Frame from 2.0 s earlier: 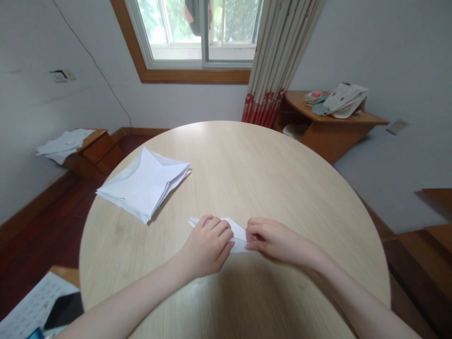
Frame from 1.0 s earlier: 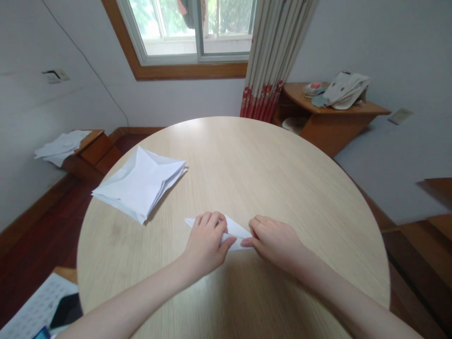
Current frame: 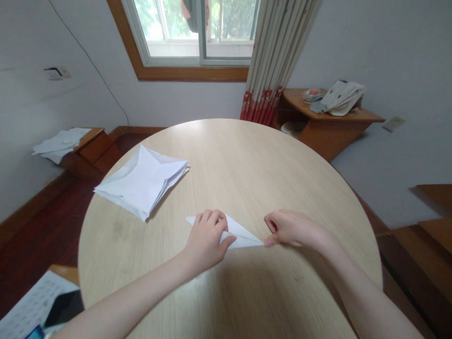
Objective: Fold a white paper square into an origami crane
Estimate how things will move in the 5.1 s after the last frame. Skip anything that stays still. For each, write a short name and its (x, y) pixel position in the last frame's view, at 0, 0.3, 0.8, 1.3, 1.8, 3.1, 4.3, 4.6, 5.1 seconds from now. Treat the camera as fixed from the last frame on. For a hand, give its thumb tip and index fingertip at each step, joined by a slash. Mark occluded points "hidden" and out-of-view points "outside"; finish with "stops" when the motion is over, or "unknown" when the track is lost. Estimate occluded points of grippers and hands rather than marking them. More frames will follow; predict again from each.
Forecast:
folded white origami paper: (227, 233) (225, 230) (225, 230) (224, 229) (227, 228) (235, 221) stops
left hand: (232, 236)/(226, 233) (232, 232)/(226, 230) (225, 225)/(224, 228) (226, 229)/(215, 229) (226, 232)/(213, 234) (216, 228)/(210, 233) (215, 230)/(209, 229) stops
right hand: (267, 241)/(279, 235) (253, 237)/(266, 238) (233, 228)/(237, 230) (233, 230)/(239, 229) (237, 225)/(243, 224) (250, 210)/(252, 214) (228, 226)/(233, 225) (228, 227)/(227, 203) (235, 232)/(238, 194)

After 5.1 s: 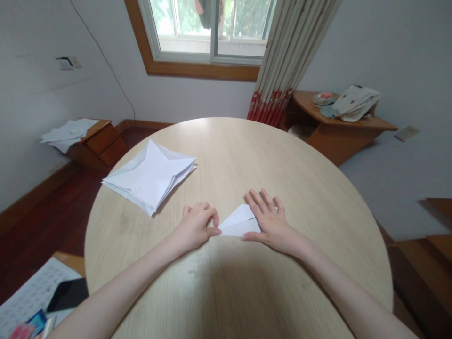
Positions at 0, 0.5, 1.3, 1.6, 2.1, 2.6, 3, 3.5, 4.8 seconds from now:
folded white origami paper: (244, 221) (241, 219) (242, 216) (238, 217) (240, 230) (238, 234) (239, 234) (240, 221) (233, 216)
left hand: (218, 230)/(215, 227) (211, 225)/(212, 222) (227, 227)/(230, 218) (226, 223)/(229, 219) (233, 228)/(235, 227) (238, 232)/(234, 233) (237, 233)/(235, 234) (236, 233)/(233, 223) (232, 227)/(231, 230)
right hand: (241, 233)/(245, 195) (249, 227)/(245, 198) (243, 234)/(240, 196) (249, 217)/(241, 209) (249, 220)/(246, 227) (248, 226)/(241, 232) (251, 224)/(245, 232) (254, 228)/(243, 228) (241, 224)/(238, 229)

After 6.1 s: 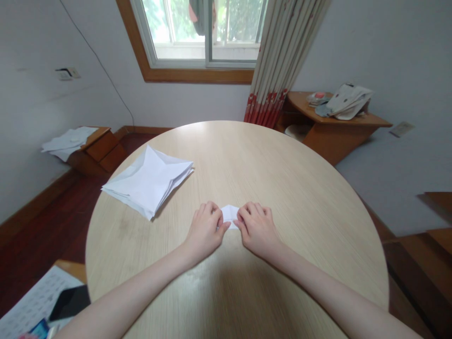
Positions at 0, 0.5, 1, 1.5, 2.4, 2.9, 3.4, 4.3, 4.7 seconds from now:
left hand: (228, 222)/(222, 226) (222, 224)/(213, 222) (214, 225)/(206, 222) (214, 223)/(226, 228) (223, 235)/(238, 227) (227, 236)/(236, 227) (226, 231)/(231, 222) (216, 220)/(226, 211) (217, 218)/(227, 211)
right hand: (237, 219)/(239, 222) (239, 222)/(244, 219) (249, 223)/(252, 219) (254, 223)/(253, 220) (258, 221)/(252, 223) (254, 211)/(241, 205) (253, 219)/(229, 209) (244, 228)/(228, 229) (242, 226)/(227, 224)

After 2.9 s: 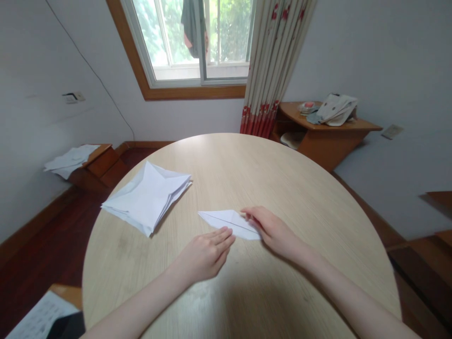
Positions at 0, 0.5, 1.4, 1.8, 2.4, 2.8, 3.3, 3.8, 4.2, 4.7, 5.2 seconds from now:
folded white origami paper: (231, 223) (230, 224) (232, 228) (229, 230) (230, 229) (229, 228) (230, 231) (230, 231) stops
left hand: (228, 250)/(237, 240) (226, 244)/(231, 234) (216, 233)/(226, 223) (217, 231)/(227, 223) (230, 244)/(226, 240) (228, 237)/(226, 237) (226, 233)/(226, 240) (226, 232)/(224, 237) (228, 233)/(224, 239) (226, 234)/(215, 232) (211, 236)/(203, 233)
right hand: (254, 221)/(240, 216) (253, 231)/(228, 221) (244, 241)/(229, 243) (242, 239)/(227, 237) (243, 235)/(227, 238) (237, 235)/(232, 238) (235, 232)/(239, 239) (237, 229)/(238, 234) stops

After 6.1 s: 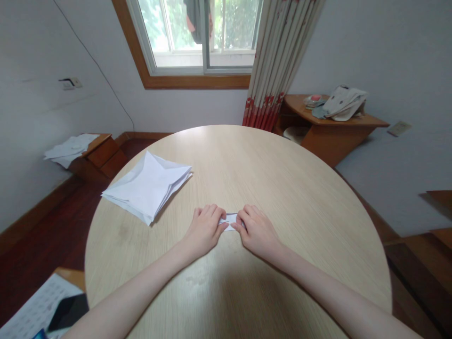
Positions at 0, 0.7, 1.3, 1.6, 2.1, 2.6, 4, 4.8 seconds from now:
right hand: (234, 222)/(238, 226) (247, 223)/(254, 220) (245, 222)/(235, 222) (242, 226)/(230, 228) (233, 227)/(233, 229) (235, 224)/(231, 227) (234, 217)/(236, 221) (236, 221)/(235, 223)

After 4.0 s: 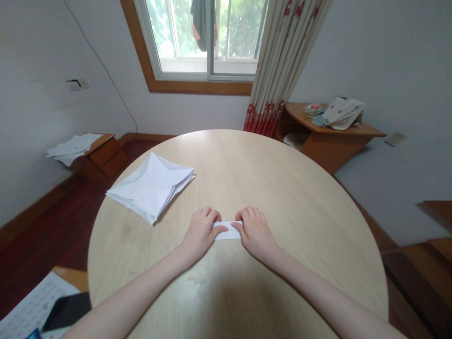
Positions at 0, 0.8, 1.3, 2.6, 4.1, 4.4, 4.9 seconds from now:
left hand: (226, 227)/(220, 223) (225, 222)/(224, 218) (226, 228)/(226, 231) (230, 229)/(231, 233) (230, 236)/(220, 218) (229, 236)/(223, 224) (228, 233)/(230, 231)
right hand: (235, 220)/(237, 223) (237, 223)/(236, 225) (240, 228)/(236, 232) (238, 226)/(235, 230) (235, 220)/(235, 224) (237, 219)/(238, 225) (241, 225)/(235, 226)

